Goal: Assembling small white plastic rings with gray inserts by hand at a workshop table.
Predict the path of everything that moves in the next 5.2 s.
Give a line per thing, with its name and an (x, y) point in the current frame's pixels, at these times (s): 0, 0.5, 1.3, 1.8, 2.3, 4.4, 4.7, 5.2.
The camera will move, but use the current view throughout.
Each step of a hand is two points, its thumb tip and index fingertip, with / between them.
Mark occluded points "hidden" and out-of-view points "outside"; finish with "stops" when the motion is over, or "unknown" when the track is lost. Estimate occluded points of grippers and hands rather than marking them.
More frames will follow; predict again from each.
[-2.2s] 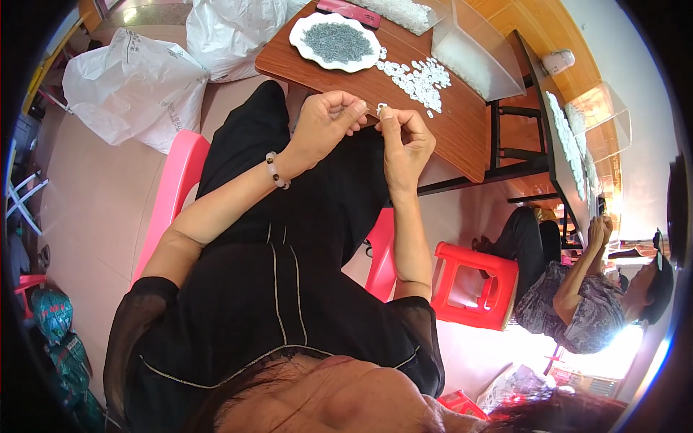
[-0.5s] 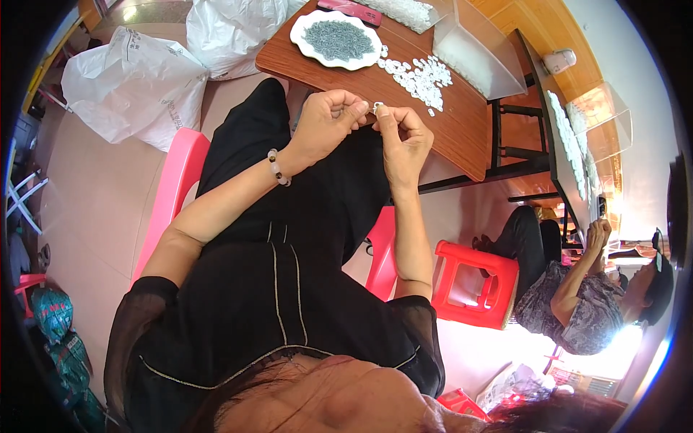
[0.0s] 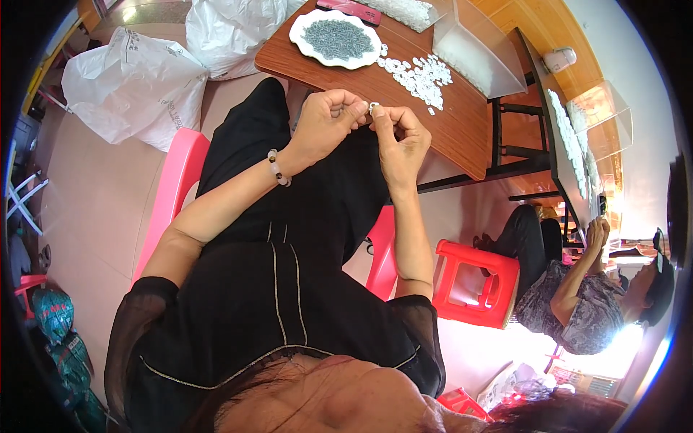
small white plastic ring piece: (375, 107) (374, 107) (373, 107) (388, 104) (445, 104) (448, 86) stops
small white plastic ring piece: hidden hidden hidden hidden hidden (409, 72) (403, 87) (402, 96)
left hand: (365, 106)/(366, 111) (367, 107)/(366, 112) (365, 109)/(365, 113) (365, 108)/(363, 113) (375, 100)/(372, 106) (385, 86)/(380, 96) stops
right hand: (378, 110)/(376, 114) (380, 110)/(377, 115) (378, 110)/(375, 116) (394, 104)/(391, 111) (448, 105)/(451, 109) (410, 76)/(411, 74) (407, 91)/(404, 83) (401, 97)/(399, 96)

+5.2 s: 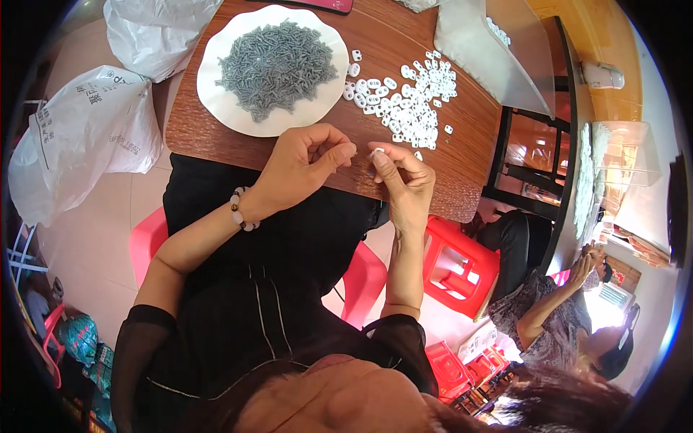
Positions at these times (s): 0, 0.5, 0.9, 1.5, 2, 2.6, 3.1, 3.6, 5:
small white plastic ring piece: (377, 153) (371, 163) (367, 164) stops
right hand: (376, 156)/(374, 150) (377, 165)/(374, 168) (372, 166)/(371, 170) (370, 165)/(370, 170) (364, 163)/(363, 169) stops

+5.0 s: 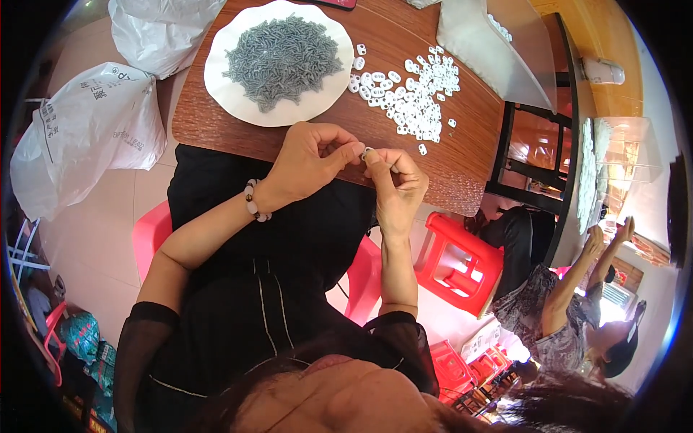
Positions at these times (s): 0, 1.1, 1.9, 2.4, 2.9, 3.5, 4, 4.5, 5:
small white plastic ring piece: (368, 153) (376, 150) (404, 158) (401, 159) (406, 158) (419, 171) (411, 173) (407, 163) (398, 167)
white oval plastic shell: (394, 77) (394, 77) (394, 77) (398, 75) (415, 71) (399, 167) (399, 157) (385, 154) (384, 156)
tiny gray spring insert: (363, 152) (367, 148) (395, 156) (393, 156) (398, 155) (412, 169) (404, 170) (400, 159) (391, 163)
tiny gray spring insert: (363, 156) (371, 155) (397, 162) (395, 162) (400, 162) (413, 176) (405, 177) (401, 167) (392, 169)
left hand: (359, 150)/(358, 153) (349, 140)/(354, 145) (383, 73)/(386, 65) (397, 76)/(396, 64) (415, 86)/(410, 80) (397, 161)/(398, 154) (396, 160)/(398, 159) (380, 146)/(383, 150) (381, 152)/(382, 154)
right hand: (373, 155)/(370, 159) (381, 152)/(377, 157) (407, 163)/(402, 165) (405, 161)/(400, 164) (410, 161)/(404, 165) (425, 175)/(415, 172) (413, 175)/(409, 174) (413, 166)/(408, 167) (402, 168)/(400, 173)

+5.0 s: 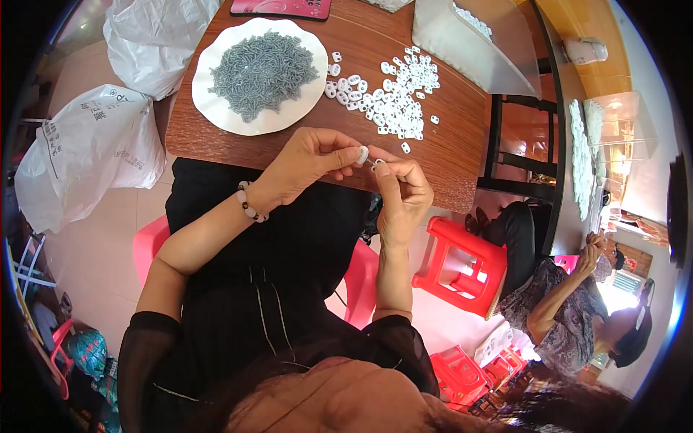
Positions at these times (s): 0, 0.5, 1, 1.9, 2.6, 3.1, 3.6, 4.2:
small white plastic ring piece: (378, 165) (377, 164) (378, 162) (370, 174) (370, 179) (368, 184) (368, 182) (372, 178)
white oval plastic shell: (362, 155) (362, 155) (362, 160) (363, 169) (369, 172) (367, 178) (367, 177) (372, 175)
right hand: (382, 166)/(381, 171) (380, 165)/(381, 171) (380, 164)/(379, 169) (365, 179)/(369, 148) (367, 188)/(363, 160) (364, 196)/(354, 160) (362, 193)/(350, 166) (367, 184)/(353, 165)

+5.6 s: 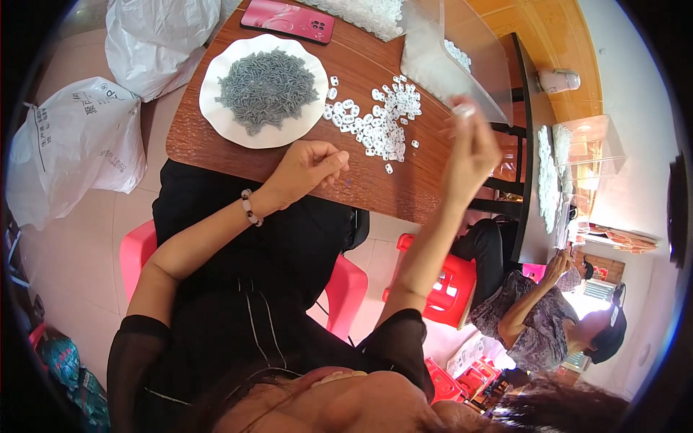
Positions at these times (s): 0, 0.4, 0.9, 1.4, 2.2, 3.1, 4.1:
small white plastic ring piece: hidden hidden hidden (354, 130) (358, 126) (353, 152) (347, 155)
left hand: (346, 157)/(344, 173) (343, 165)/(342, 177) (342, 165)/(340, 178) (341, 165)/(339, 177) (344, 164)/(346, 173) (280, 95)/(279, 94) (347, 148)/(336, 150)
right hand: (462, 114)/(463, 99) (481, 79)/(491, 72) (364, 128)/(364, 116) (359, 137)/(359, 124) (358, 133)/(363, 130) (357, 156)/(358, 153) (350, 160)/(354, 152)

